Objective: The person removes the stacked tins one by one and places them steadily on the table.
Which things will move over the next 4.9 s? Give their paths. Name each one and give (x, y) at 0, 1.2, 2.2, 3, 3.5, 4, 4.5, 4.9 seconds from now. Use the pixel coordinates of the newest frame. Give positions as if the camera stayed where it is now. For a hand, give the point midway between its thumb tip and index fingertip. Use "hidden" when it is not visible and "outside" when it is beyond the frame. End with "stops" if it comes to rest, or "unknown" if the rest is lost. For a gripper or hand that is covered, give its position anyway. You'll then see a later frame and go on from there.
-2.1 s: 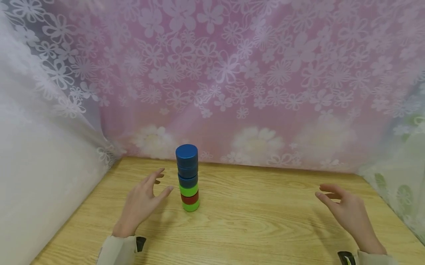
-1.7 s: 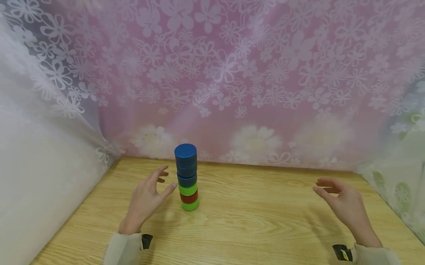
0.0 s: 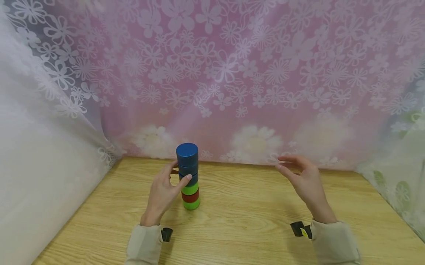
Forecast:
blue round tin: (187, 153) (187, 153) (187, 153) (187, 153) (187, 153) (187, 153) (189, 152) (196, 150)
right hand: (281, 162) (254, 156) (227, 153) (208, 153) (201, 151) (194, 153) (194, 153) (201, 152)

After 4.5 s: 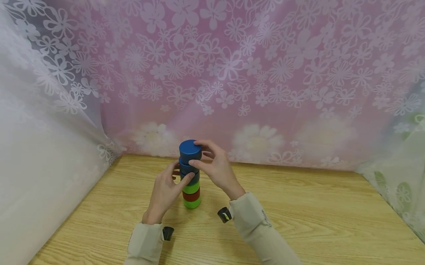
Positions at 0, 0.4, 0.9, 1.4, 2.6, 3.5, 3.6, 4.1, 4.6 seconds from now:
blue round tin: (191, 150) (198, 148) (206, 150) (216, 153) (229, 162) (236, 169) (238, 170) (240, 174) (242, 178)
right hand: (196, 152) (204, 150) (212, 152) (222, 154) (234, 164) (241, 170) (242, 171) (245, 176) (246, 179)

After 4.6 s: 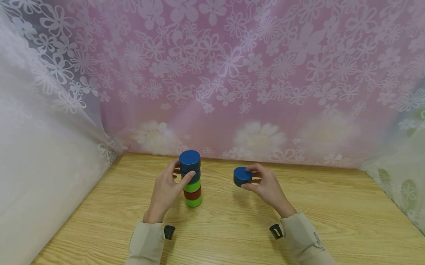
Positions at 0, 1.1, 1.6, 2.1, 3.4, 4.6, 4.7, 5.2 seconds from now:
blue round tin: (243, 177) (243, 186) (243, 191) stops
right hand: (247, 177) (248, 186) (247, 192) (248, 194) (242, 167) (224, 159) (223, 159) (215, 159)

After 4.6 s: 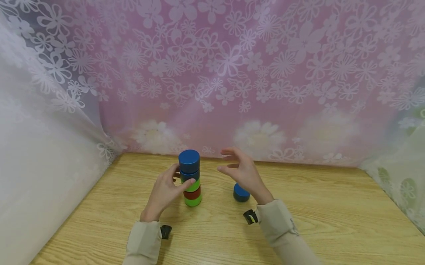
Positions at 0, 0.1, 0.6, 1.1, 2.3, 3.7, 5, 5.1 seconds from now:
blue round tin: (189, 160) (189, 160) (189, 160) (189, 160) (191, 160) (216, 161) (230, 166) (231, 167)
right hand: (223, 158) (222, 158) (215, 159) (206, 160) (195, 160) (220, 161) (234, 168) (235, 168)

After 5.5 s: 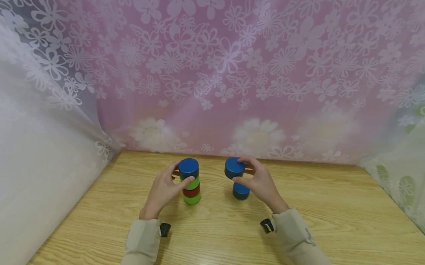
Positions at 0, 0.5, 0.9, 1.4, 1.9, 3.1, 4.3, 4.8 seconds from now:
blue round tin: (234, 168) (239, 171) (244, 173) (250, 175) (254, 179) (261, 191) stops
right hand: (239, 169) (244, 173) (249, 174) (254, 176) (259, 179) (265, 191) (263, 191) (263, 179)

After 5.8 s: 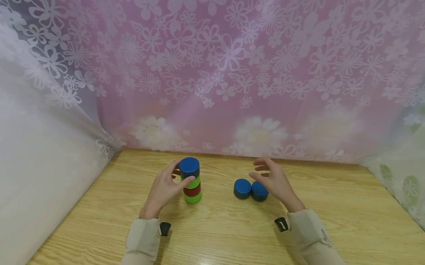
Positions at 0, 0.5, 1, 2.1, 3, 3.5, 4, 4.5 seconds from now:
blue round tin: (190, 168) (190, 168) (190, 168) (190, 168) (190, 168) (190, 168) (190, 169) (201, 164)
left hand: (195, 169) (196, 173) (196, 178) stops
right hand: (255, 167) (248, 164) (236, 162) (216, 164) (202, 166) (196, 168) (195, 169) (206, 165)

